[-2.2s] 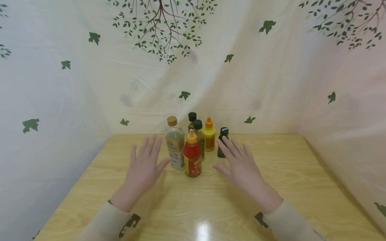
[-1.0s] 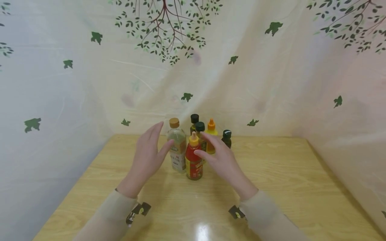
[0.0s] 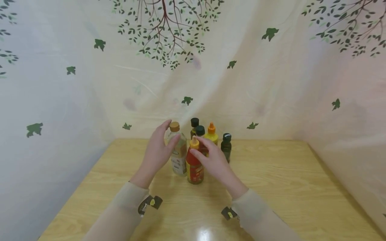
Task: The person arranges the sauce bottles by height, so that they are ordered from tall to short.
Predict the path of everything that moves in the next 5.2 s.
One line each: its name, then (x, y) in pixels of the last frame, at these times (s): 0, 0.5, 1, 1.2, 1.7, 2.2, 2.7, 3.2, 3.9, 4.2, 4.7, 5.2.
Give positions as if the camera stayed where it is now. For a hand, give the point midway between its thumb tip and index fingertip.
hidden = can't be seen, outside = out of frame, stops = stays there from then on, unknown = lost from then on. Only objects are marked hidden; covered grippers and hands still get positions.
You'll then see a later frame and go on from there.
clear bottle with gold cap: (178, 150) (178, 150) (178, 149) (177, 149) (167, 147) (154, 142) (149, 141) stops
left hand: (176, 126) (178, 128) (177, 128) (176, 128) (164, 124) (149, 120) (143, 119) stops

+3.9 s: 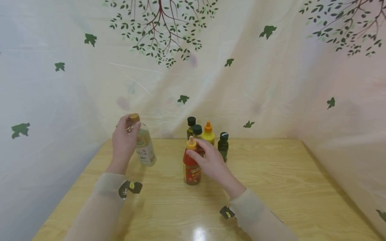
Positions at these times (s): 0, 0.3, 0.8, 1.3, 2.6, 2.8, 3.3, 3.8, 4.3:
red sauce squeeze bottle: (192, 164) (192, 164) (192, 164) (191, 165) (168, 148) (165, 146) (162, 148) (160, 149) (160, 150)
right hand: (188, 146) (188, 146) (189, 148) (187, 147) (163, 128) (160, 128) (157, 129) (155, 129) (154, 131)

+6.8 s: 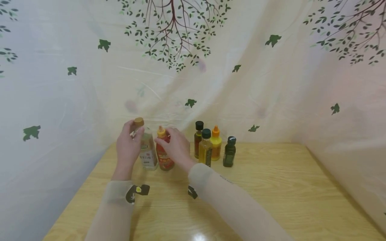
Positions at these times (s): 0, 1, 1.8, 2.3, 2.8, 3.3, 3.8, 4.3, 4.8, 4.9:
square yellow oil bottle with dark green cap: (206, 149) (206, 149) (206, 149) (206, 149) (200, 153) (200, 153) (198, 153) (187, 149) (181, 150) (180, 150)
right hand: (159, 136) (175, 120) (201, 127) (205, 132) (204, 133) (204, 135) (202, 133) (191, 131) (183, 132) (182, 131)

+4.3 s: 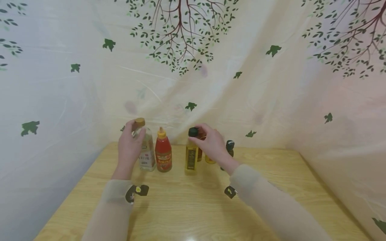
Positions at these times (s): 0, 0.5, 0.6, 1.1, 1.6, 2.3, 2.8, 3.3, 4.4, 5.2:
square yellow oil bottle with dark green cap: (192, 151) (184, 151) (183, 151) (181, 151) stops
right hand: (191, 134) (183, 134) (182, 133) (180, 134) (179, 135) (178, 135) (178, 135) (178, 134) (197, 119) (197, 127)

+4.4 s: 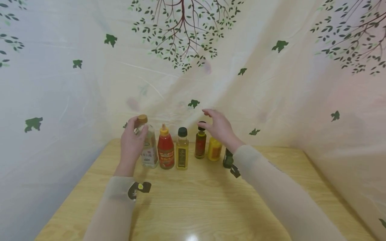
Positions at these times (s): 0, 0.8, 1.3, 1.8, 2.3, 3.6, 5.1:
dark oil bottle with red label and black cap: (200, 142) (200, 142) (201, 141) (201, 141) (200, 144) (197, 153) (196, 154)
right hand: (200, 116) (200, 124) (200, 126) (201, 126) (200, 129) (196, 138) (195, 137)

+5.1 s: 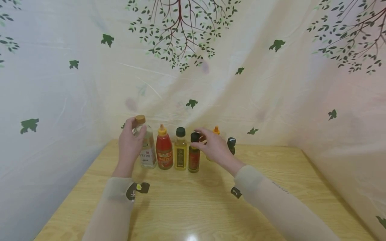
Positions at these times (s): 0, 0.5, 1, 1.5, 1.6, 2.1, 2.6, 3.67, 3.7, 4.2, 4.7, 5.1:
yellow mustard bottle with orange cap: (216, 133) (216, 133) (216, 133) (216, 133) (216, 133) (216, 133) (214, 142) (214, 142) (214, 142) (217, 143) (216, 147) (214, 151)
right hand: (193, 137) (204, 128) (215, 119) (216, 119) (215, 120) (214, 127) (213, 131) (214, 136) (214, 136) (215, 136) (213, 140) (210, 144)

